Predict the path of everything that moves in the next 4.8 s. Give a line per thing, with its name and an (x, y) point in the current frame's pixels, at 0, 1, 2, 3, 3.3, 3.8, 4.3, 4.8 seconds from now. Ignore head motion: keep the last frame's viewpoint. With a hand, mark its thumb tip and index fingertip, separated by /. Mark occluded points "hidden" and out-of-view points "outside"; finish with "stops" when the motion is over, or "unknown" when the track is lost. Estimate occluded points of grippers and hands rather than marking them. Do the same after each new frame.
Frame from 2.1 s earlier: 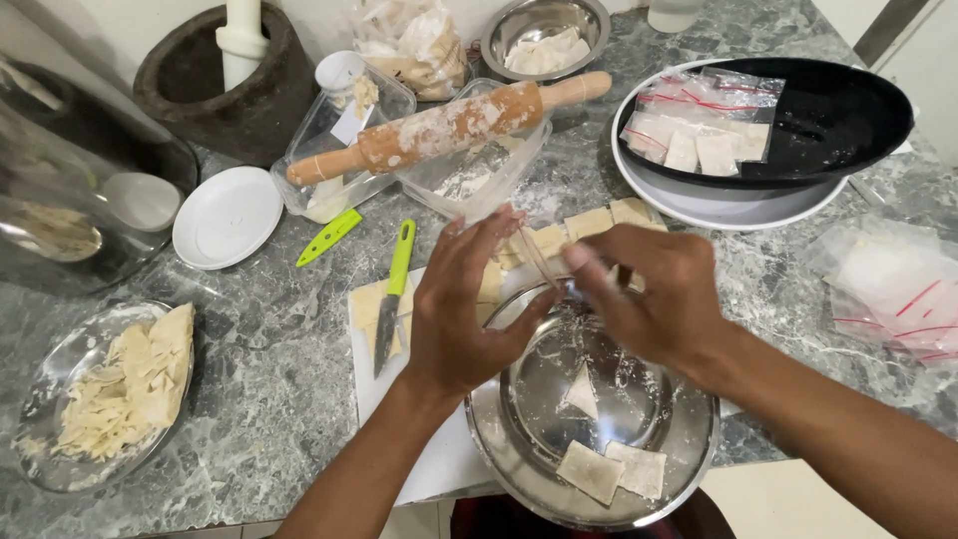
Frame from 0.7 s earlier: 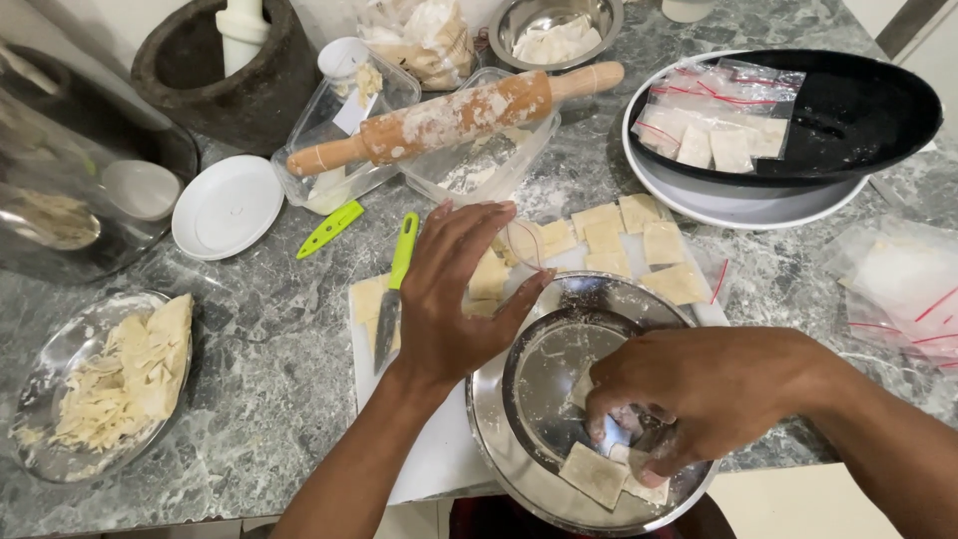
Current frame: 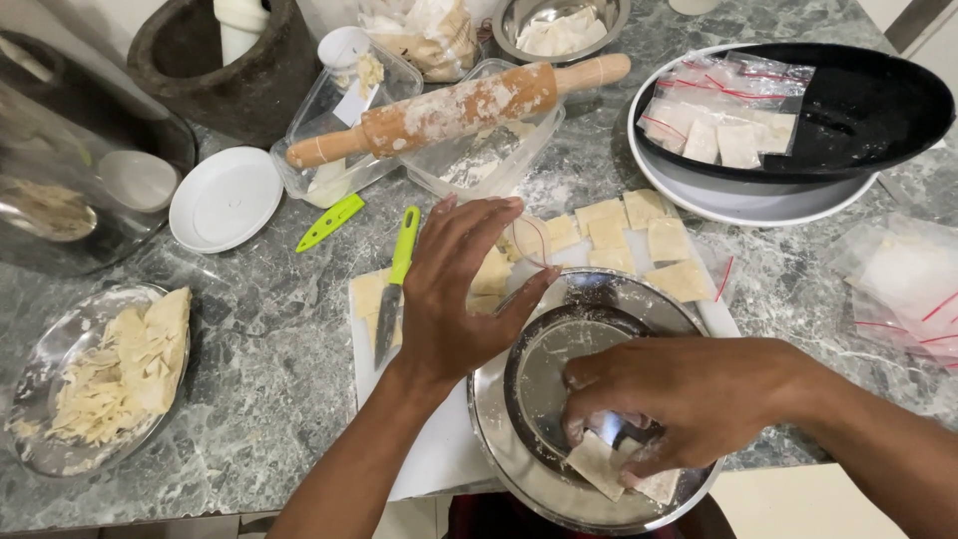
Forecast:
small clear zip bag with red seal: (519, 244) (542, 263) (546, 266) (530, 270) (546, 278) (574, 256) (776, 115) (776, 115)
floured dough square: (597, 464) (597, 258) (570, 268) (524, 278) (541, 298) (575, 274) (772, 134) (772, 134)
left hand: (553, 270)/(517, 216) (576, 300)/(544, 225) (577, 301)/(541, 224) (571, 295)/(525, 212) (537, 258)/(543, 247) (527, 243)/(531, 237) (507, 241)/(516, 228) (515, 245)/(520, 230)
right hand: (617, 484)/(583, 442) (609, 234)/(613, 245) (582, 260)/(586, 263) (568, 279)/(582, 221) (581, 257)/(583, 212) (609, 226)/(599, 225) (807, 43)/(839, 21) (904, 283)/(942, 242)

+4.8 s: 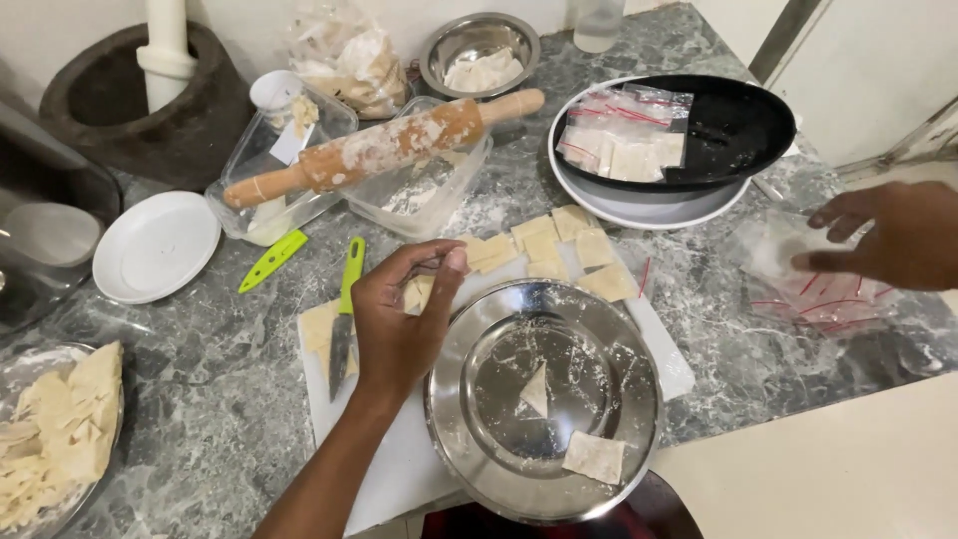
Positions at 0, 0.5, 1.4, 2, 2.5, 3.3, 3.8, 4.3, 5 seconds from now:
small clear zip bag with red seal: hidden (779, 242) (732, 224) (521, 290) (490, 253) (479, 273) (481, 289) (491, 295) (502, 299)
left hand: (459, 257)/(463, 243) (461, 256)/(465, 244) (497, 289)/(486, 248) (477, 272)/(471, 234) (481, 272)/(434, 207) (518, 305)/(496, 234) (519, 309)/(487, 244) (505, 314)/(506, 261) (494, 336)/(520, 271)
right hand: (790, 262)/(814, 226) (795, 252)/(818, 227) (740, 214)/(731, 199) (518, 286)/(506, 269) (520, 256)/(513, 246) (502, 268)/(488, 256) (552, 342)/(518, 323) (549, 301)/(529, 283) (535, 286)/(520, 263)

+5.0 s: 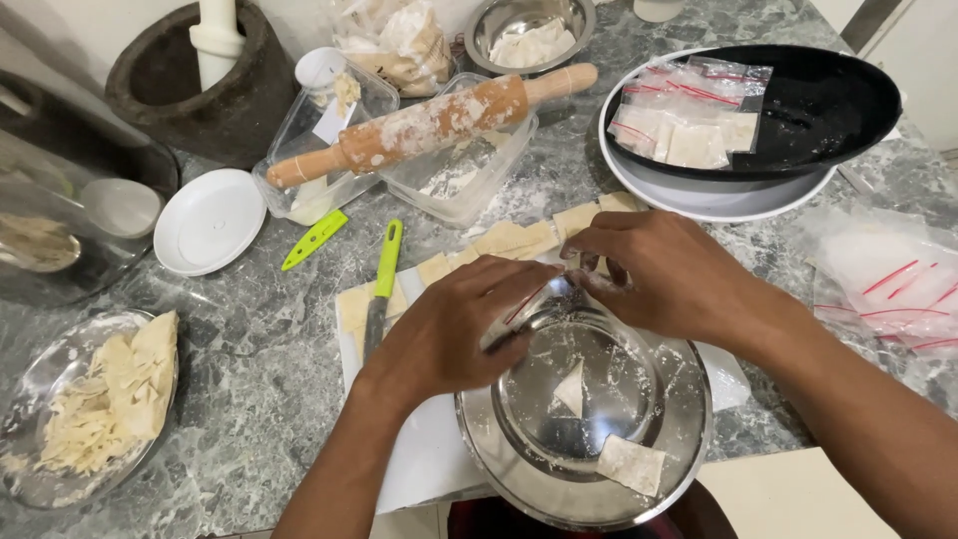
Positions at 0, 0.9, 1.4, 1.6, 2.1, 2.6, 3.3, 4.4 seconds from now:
small clear zip bag with red seal: (539, 296) (531, 289) (495, 285) (500, 288) (538, 300) (527, 278) (525, 271) (521, 277)
left hand: (528, 335)/(559, 269) (513, 318)/(540, 278) (531, 287)/(520, 232) (543, 311)/(523, 226) (521, 332)/(501, 205) (551, 321)/(501, 226) (557, 310)/(507, 230) (556, 308)/(503, 228)
right hand: (575, 285)/(560, 259) (571, 263)/(566, 246) (535, 307)/(518, 291) (541, 300)/(526, 301) (551, 271)/(538, 302) (560, 250)/(550, 239) (568, 245)/(542, 227) (560, 258)/(571, 258)

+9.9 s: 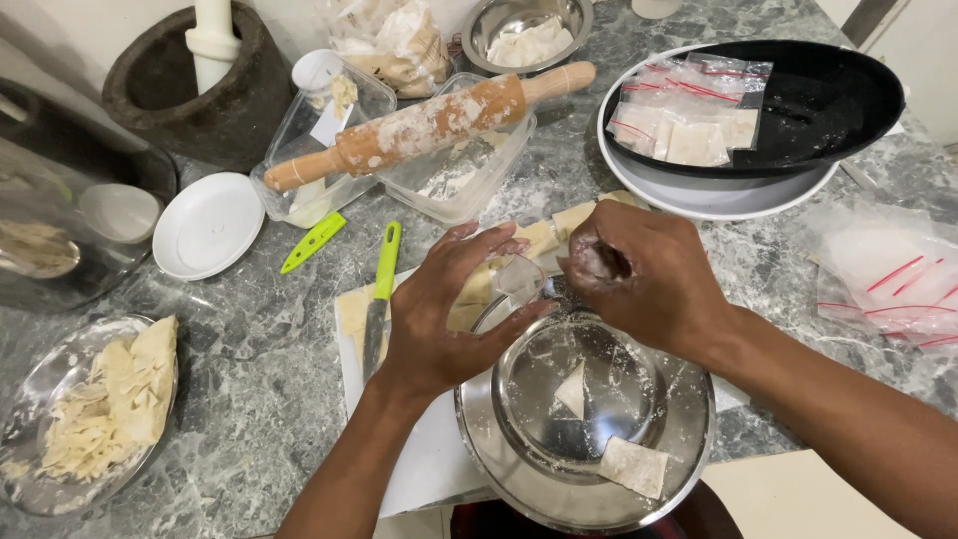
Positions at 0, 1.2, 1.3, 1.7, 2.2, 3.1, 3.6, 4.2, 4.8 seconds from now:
right hand: (572, 260)/(578, 262) (556, 286)/(556, 256) (556, 286)/(556, 253) (545, 278)/(560, 239) (545, 280)/(562, 247) (548, 278)/(562, 252) (544, 281)/(564, 249) (558, 305)/(537, 296) (592, 330)/(533, 302)

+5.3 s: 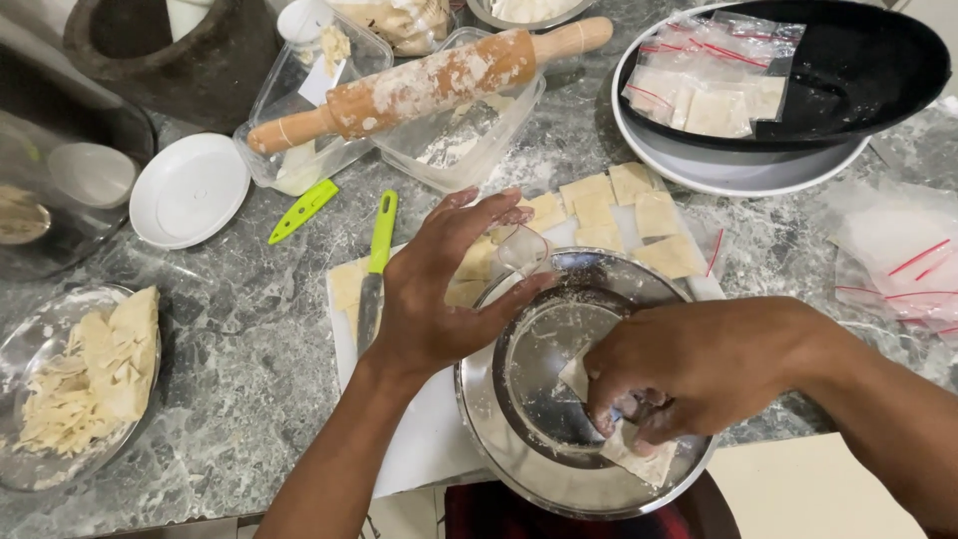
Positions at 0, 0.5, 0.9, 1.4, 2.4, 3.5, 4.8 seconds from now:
small clear zip bag with red seal: (519, 253) (525, 254) (519, 251) (514, 256) (527, 251) (522, 243) (543, 261)
floured dough square: (639, 452) (660, 455) (612, 376) (593, 223) (550, 240) hidden (545, 278)
left hand: (554, 274)/(502, 209) (558, 275)/(506, 214) (553, 276)/(503, 216) (560, 281)/(515, 221) (568, 280)/(521, 206) (567, 285)/(501, 182) (520, 238)/(520, 238)
right hand: (634, 456)/(598, 428) (639, 435)/(596, 407) (617, 348)/(591, 369) (603, 203)/(599, 216) (566, 246)/(587, 234) (556, 252)/(544, 243) (554, 242)/(554, 240)

